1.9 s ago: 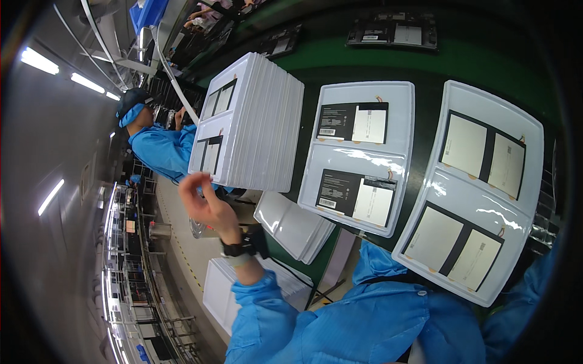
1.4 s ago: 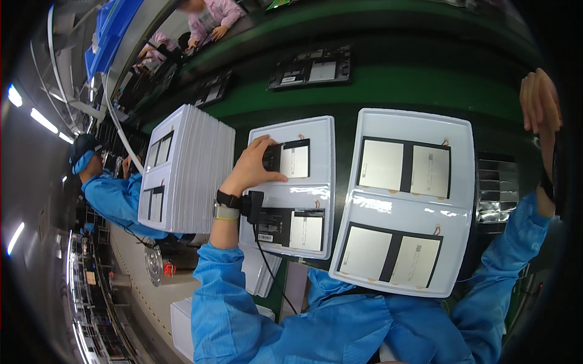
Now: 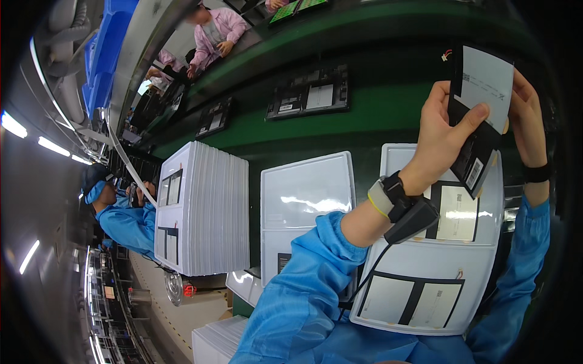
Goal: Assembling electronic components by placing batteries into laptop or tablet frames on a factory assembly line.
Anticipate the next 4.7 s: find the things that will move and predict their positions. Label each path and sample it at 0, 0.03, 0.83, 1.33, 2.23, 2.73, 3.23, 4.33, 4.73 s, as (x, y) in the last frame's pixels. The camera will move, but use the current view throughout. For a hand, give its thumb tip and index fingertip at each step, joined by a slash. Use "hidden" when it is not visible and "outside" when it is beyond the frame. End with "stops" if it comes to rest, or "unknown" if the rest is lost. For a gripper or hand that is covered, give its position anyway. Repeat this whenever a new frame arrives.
black and silver flat battery: (478, 118) (475, 119) (461, 104) (412, 104) (388, 96) (376, 91) (387, 93) (444, 117) (447, 118)
black tablet frame: hidden hidden hidden (543, 103) (543, 103) (543, 103) (543, 103) (543, 103) (513, 90)
tan adhesive backing strips: hidden hidden hidden (472, 75) (456, 114) (443, 117) (498, 139) hidden hidden
left hand: (483, 107)/(467, 91) (479, 103)/(463, 88) (487, 115)/(449, 77) (425, 79)/(422, 68) (379, 72)/(405, 68) (370, 70)/(393, 63) (362, 77)/(411, 60) (442, 94)/(468, 86) (449, 96)/(469, 87)
right hand: (502, 81)/(493, 72) (501, 82)/(493, 75) (491, 103)/(482, 91) (485, 86)/(481, 79) (475, 124)/(473, 113) (444, 153)/(445, 148) (515, 152)/(512, 146) unknown

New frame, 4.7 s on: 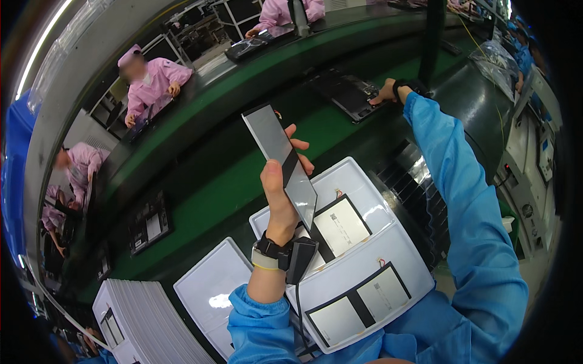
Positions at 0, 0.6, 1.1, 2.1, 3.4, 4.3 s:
black and silver flat battery: (287, 166) (282, 167) (289, 167) (320, 82) (269, 140) (261, 145)
black tablet frame: (346, 94) (316, 103) (298, 116) (283, 123) (269, 135) (262, 140)
left hand: (269, 156)/(294, 129) (259, 155)/(285, 129) (269, 154)/(287, 133) (279, 137)/(264, 132) (250, 172)/(229, 131) (244, 176)/(232, 133)
right hand: (370, 107)/(386, 98) (349, 82)/(345, 78) (306, 84)/(311, 78) (335, 59)/(333, 57) (287, 110)/(284, 110) (277, 116)/(277, 114)

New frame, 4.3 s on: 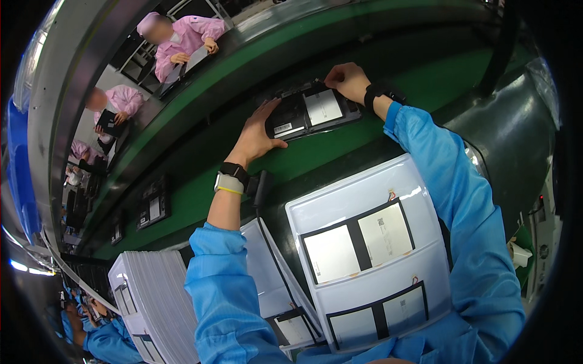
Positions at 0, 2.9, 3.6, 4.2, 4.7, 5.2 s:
black and silver flat battery: (306, 113) (223, 185) stops
black and silver flat battery: (286, 329) (242, 301) (347, 154) (336, 147) (309, 150) (285, 159)
black tablet frame: (310, 109) (224, 183) stops
left hand: (284, 146)/(275, 97) (257, 308)/(230, 289) (363, 142)/(346, 123) (362, 136)/(326, 111) (318, 126)/(292, 104) (252, 141)/(267, 109)
right hand: (328, 83)/(328, 81) (492, 129)/(466, 119) (381, 109)/(372, 100) (366, 136)/(357, 128) (349, 171)/(347, 164) (366, 163)/(362, 156)

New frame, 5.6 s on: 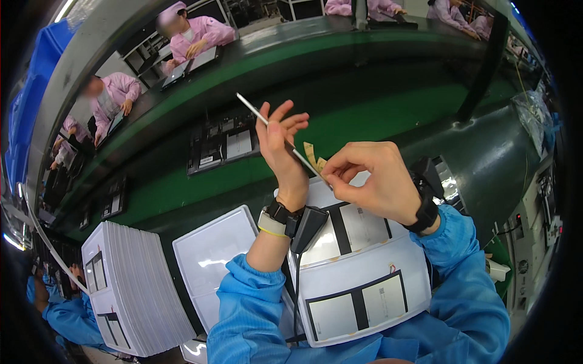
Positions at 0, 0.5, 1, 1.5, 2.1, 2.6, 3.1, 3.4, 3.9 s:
black and silver flat battery: (286, 143) (287, 136) (316, 144) (339, 156) (441, 130) (445, 134) (449, 137) stops
tan adhesive backing strips: (315, 158) (485, 150) hidden hidden hidden hidden hidden hidden hidden
left hand: (263, 121)/(273, 102) (254, 113)/(313, 105) (286, 109)/(356, 119) (313, 114)/(379, 137) (324, 112)/(352, 140) (333, 130)/(343, 142) (380, 165)/(378, 164) (429, 181)/(422, 168) (449, 164)/(447, 150)
right hand: (335, 176)/(332, 167) (506, 154)/(503, 144) (504, 255)/(506, 252) (393, 119)/(382, 115) (478, 132)/(472, 132) (475, 147)/(471, 145) (431, 174)/(441, 164) (430, 172)/(447, 152) (454, 158)/(449, 156)

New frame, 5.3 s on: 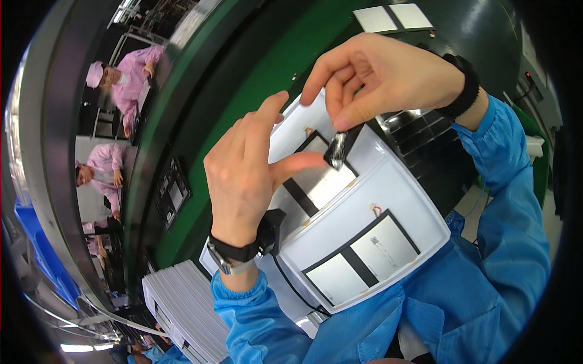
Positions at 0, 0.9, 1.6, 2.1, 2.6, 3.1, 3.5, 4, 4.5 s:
black tape strip: (343, 146) (316, 148) (325, 146) (309, 154) (308, 162) (317, 153) (315, 150) (313, 153) (318, 152)
left hand: (320, 156)/(282, 98) (303, 180)/(303, 166) (307, 176)/(305, 163) (300, 183)/(297, 172) (299, 193)/(297, 179) (309, 188)/(309, 165) (307, 188)/(306, 163) stops
right hand: (341, 127)/(317, 110) (330, 129)/(296, 107) unknown

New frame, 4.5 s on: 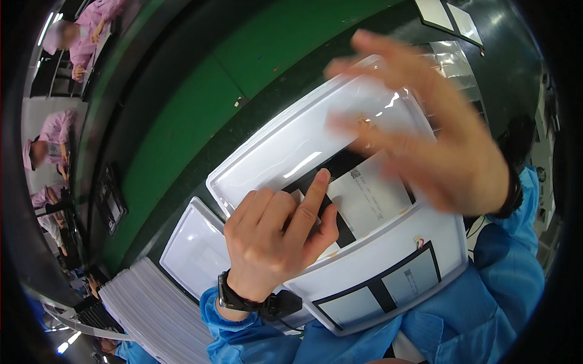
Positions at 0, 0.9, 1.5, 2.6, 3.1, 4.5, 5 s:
black tape strip: (344, 163) (327, 172) (136, 283) hidden hidden hidden hidden
white tray with two silver batteries: (356, 243) (341, 238) (221, 315) (142, 345) stops
white plastic tray: (199, 254) (199, 254) (199, 254) (199, 254) (229, 303) outside (264, 328)
left hand: (312, 211)/(321, 179) (301, 284)/(262, 265) (191, 352)/(178, 336) (135, 354)/(127, 349) (222, 295)/(218, 293) outside (247, 320)/(244, 320)
right hand: (394, 161)/(350, 119) (447, 191)/(434, 159) outside outside/(361, 303) (462, 331)/(402, 236) unknown

